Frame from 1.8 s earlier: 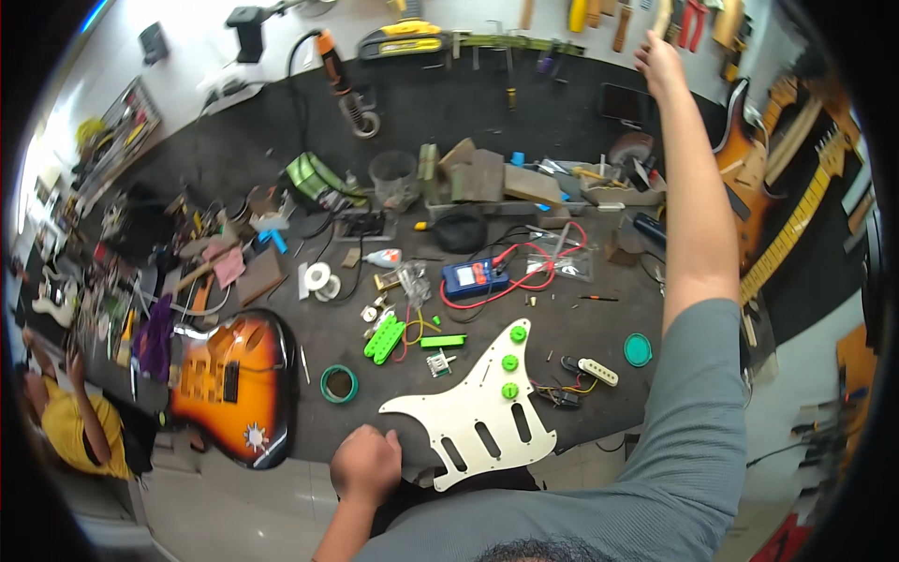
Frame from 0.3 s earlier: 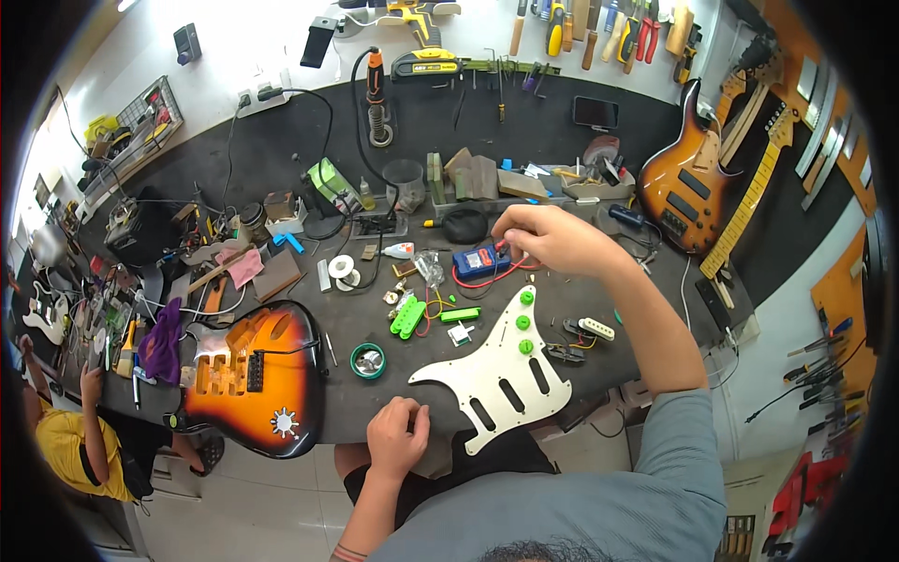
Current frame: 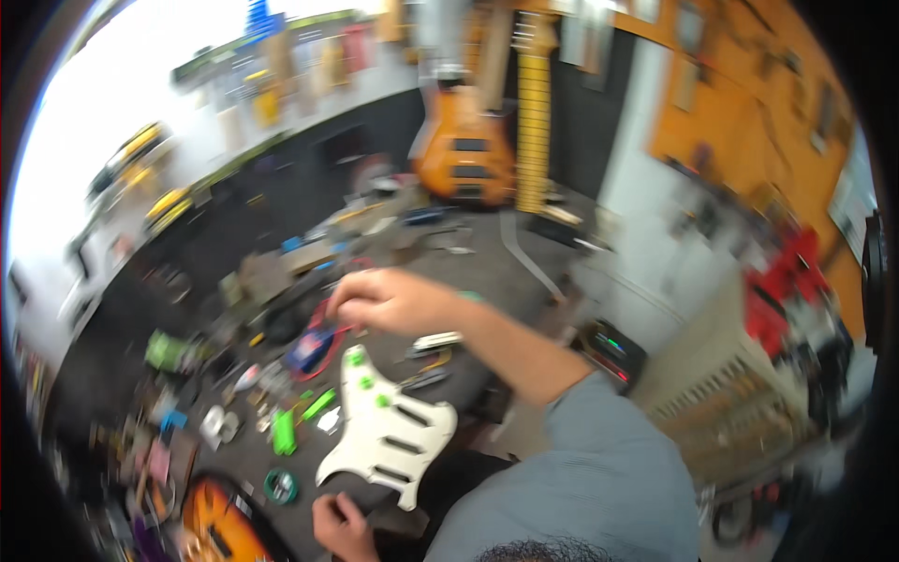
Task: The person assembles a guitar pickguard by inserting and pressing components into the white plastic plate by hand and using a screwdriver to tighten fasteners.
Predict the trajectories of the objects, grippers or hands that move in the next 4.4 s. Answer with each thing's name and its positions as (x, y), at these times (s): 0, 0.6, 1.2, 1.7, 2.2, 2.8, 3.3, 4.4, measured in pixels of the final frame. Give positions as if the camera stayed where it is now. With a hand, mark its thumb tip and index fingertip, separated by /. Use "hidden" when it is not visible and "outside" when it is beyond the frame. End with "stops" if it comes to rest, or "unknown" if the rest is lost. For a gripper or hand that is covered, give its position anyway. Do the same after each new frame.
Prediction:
left hand: (343, 492)/(337, 495) (333, 463)/(334, 467) (346, 481)/(345, 486) (347, 483)/(346, 487) (351, 467)/(347, 469) (353, 468)/(348, 469) (354, 468)/(349, 471) (351, 478)/(349, 480)
right hand: (352, 311)/(347, 319) (435, 371)/(443, 379) (332, 103)/(344, 102) (322, 76)/(319, 87) (338, 76)/(339, 84) (347, 65)/(348, 73) (346, 114)/(344, 116) (427, 367)/(435, 370)

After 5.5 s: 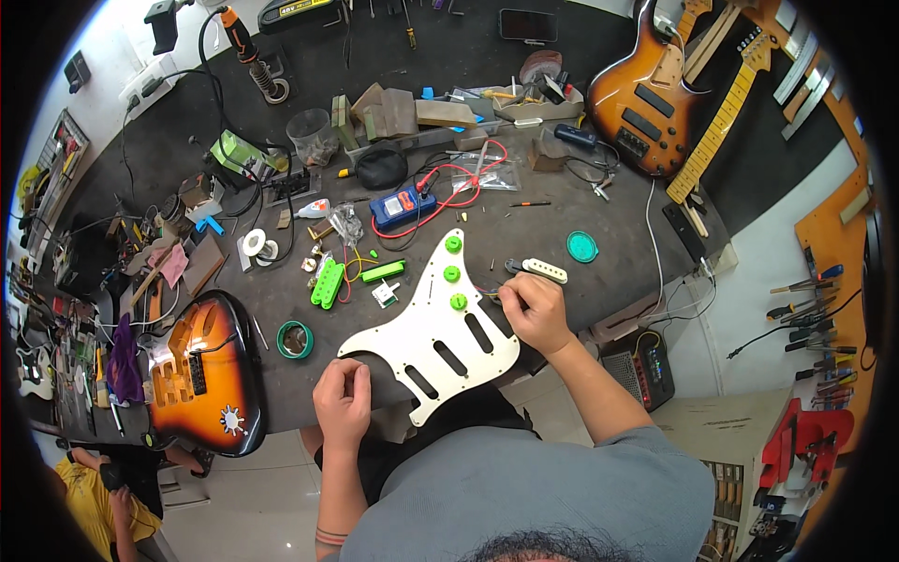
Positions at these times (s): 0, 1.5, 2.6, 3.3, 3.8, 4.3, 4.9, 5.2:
left hand: (362, 368)/(359, 372) (420, 325)/(409, 304) (436, 303)/(425, 293) (398, 323)/(393, 316) (382, 321)/(383, 317) (360, 332)/(359, 356) (351, 331)/(353, 341) (354, 333)/(354, 338)
right hand: (501, 288)/(508, 296) (449, 304)/(485, 285) (461, 287)/(490, 275) (536, 260)/(530, 255) (542, 263)/(539, 260) (521, 283)/(518, 284) (519, 289)/(517, 295) (519, 289)/(517, 298)

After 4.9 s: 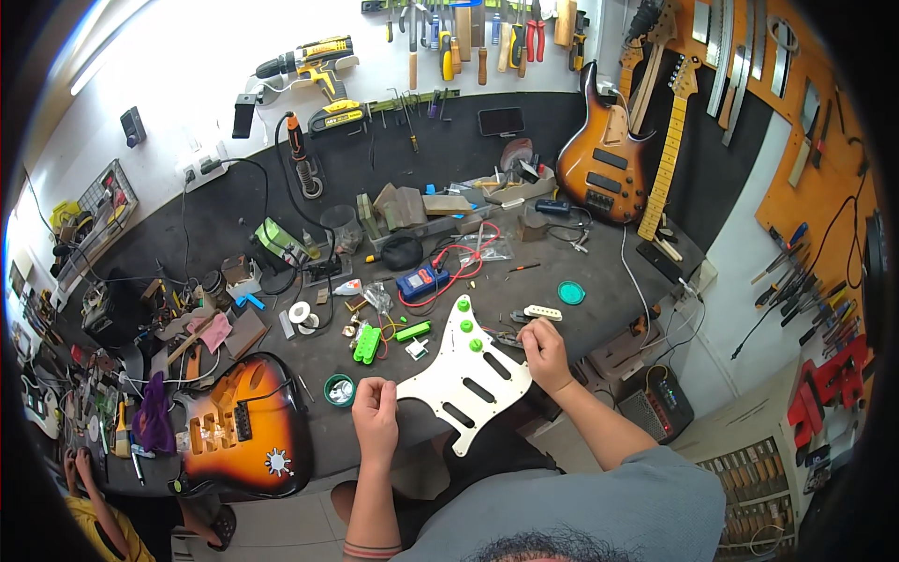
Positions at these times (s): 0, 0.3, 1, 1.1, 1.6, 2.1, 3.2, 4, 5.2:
left hand: (389, 381)/(390, 391) (391, 384)/(391, 390) (390, 384)/(389, 390) (391, 384)/(389, 390) (385, 387)/(382, 388) (394, 410)/(373, 381) (389, 485)/(356, 457) (381, 484)/(351, 456) (363, 496)/(342, 471)
right hand: (525, 332)/(524, 339) (525, 333)/(524, 341) (524, 332)/(523, 339) (523, 332)/(522, 339) (524, 332)/(522, 330) (479, 371)/(463, 353) (409, 467)/(368, 436) (403, 466)/(357, 435) (397, 473)/(353, 444)

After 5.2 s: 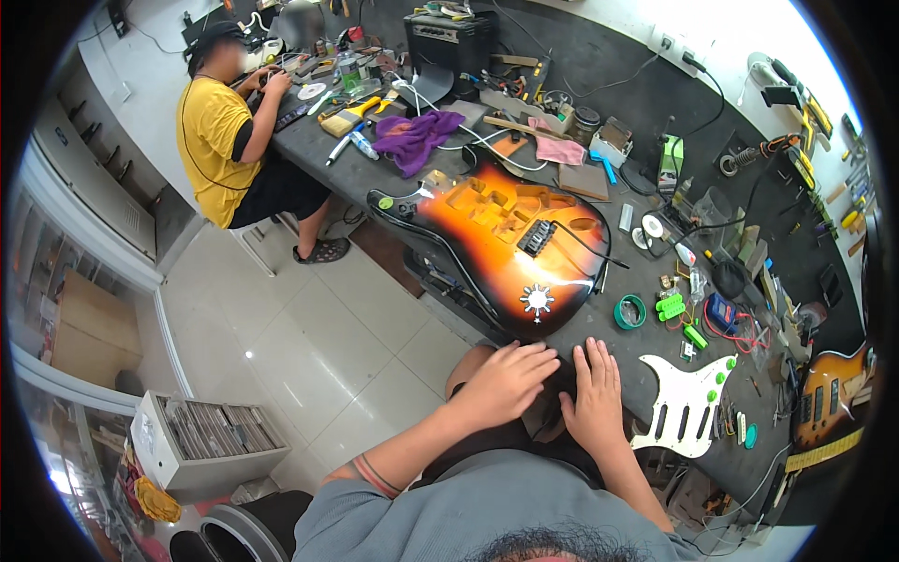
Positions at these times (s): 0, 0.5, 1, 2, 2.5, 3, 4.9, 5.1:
knife with mint-green handle: (320, 103) (320, 103) (324, 103) (298, 101) (644, 375) (699, 391) stops
left hand: (535, 386)/(556, 356) (323, 141)/(324, 138) (321, 111)/(314, 113) (298, 109)/(293, 108) (555, 383)/(564, 387) (670, 393)/(683, 383) (681, 393)/(682, 382) (680, 393)/(683, 383)
right hand: (567, 397)/(581, 347) (586, 350)/(586, 345) (628, 390)/(630, 380) (598, 357)/(598, 351) (640, 361)/(611, 355) (714, 407)/(722, 398) (697, 394)/(702, 398) (697, 394)/(702, 398)

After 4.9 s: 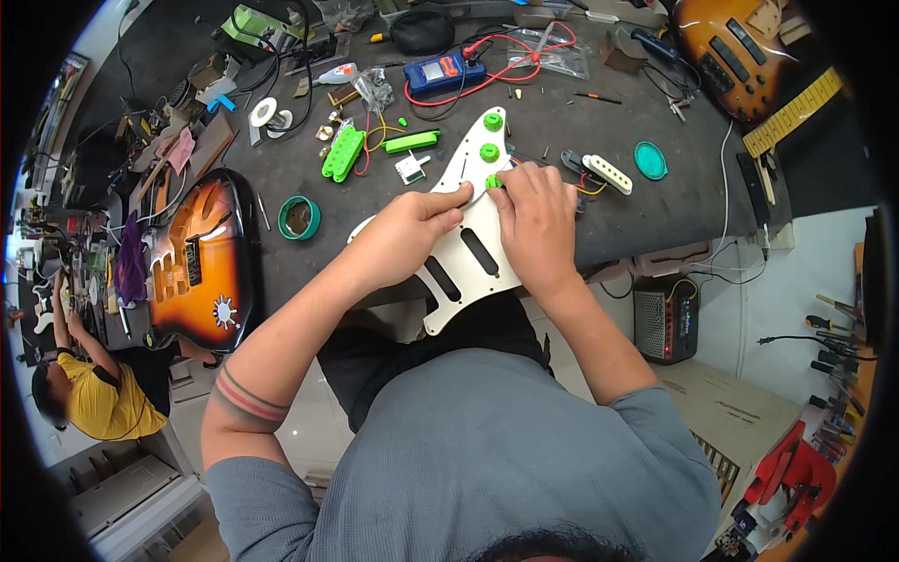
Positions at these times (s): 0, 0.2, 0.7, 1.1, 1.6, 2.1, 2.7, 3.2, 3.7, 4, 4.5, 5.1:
knife with mint-green handle: (465, 202) (462, 202) (465, 200) (469, 204) (470, 204) (471, 195) (472, 196) (476, 195) (477, 201) (446, 188) (443, 175) (457, 175)
green control knob: (493, 183) (491, 182) (494, 181) (496, 180) (497, 181) (499, 182) (496, 181) (497, 180) (496, 174) (562, 121) (534, 99) (534, 99)
left hand: (460, 214)/(466, 191) (459, 216)/(468, 190) (463, 223)/(459, 201) (468, 219)/(461, 202) (470, 217)/(467, 202) (461, 227)/(461, 191) (459, 215)/(469, 189) (461, 226)/(471, 194) (470, 222)/(479, 198) (427, 217)/(439, 183) (420, 208)/(434, 175) (439, 208)/(451, 179)
right hand: (492, 191)/(504, 189) (492, 190)/(505, 189) (497, 191)/(509, 178) (498, 192)/(507, 179) (498, 192)/(507, 179) (507, 192)/(515, 180) (497, 193)/(503, 179) (496, 188)/(513, 185) (498, 181)/(506, 171) (566, 123)/(572, 119) (492, 168)/(506, 154) (493, 159)/(505, 156)

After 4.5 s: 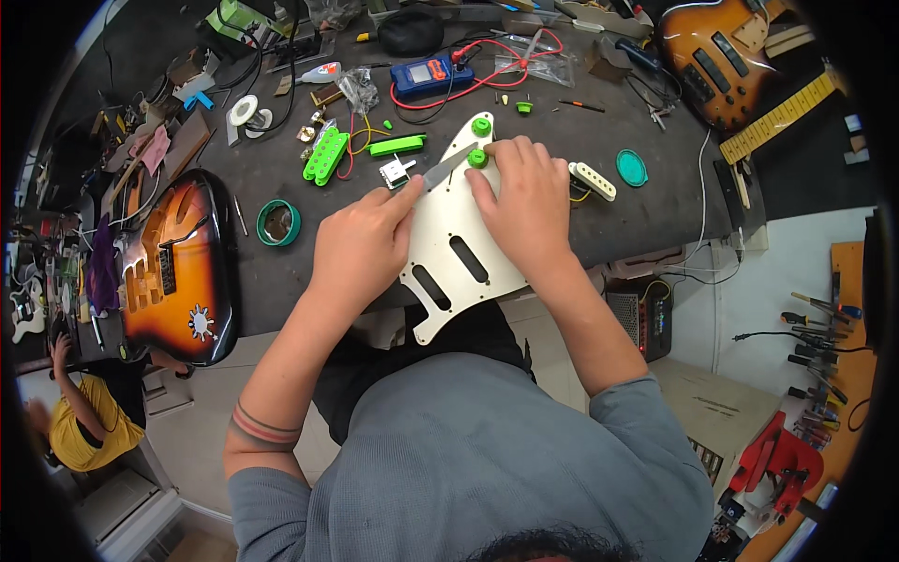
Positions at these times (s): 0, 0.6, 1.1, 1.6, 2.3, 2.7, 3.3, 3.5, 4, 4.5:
knife with mint-green handle: (428, 180) (443, 180) (443, 183) (443, 176) (444, 173) (447, 175) (446, 180) (427, 174) (445, 187) (428, 181)
left hand: (405, 214)/(419, 180) (424, 213)/(436, 184) (429, 201)/(434, 180) (427, 211)/(435, 180) (425, 209)/(436, 177) (428, 211)/(439, 180) (431, 196)/(436, 179) (409, 206)/(419, 178) (413, 210)/(431, 188) (417, 200)/(391, 214)

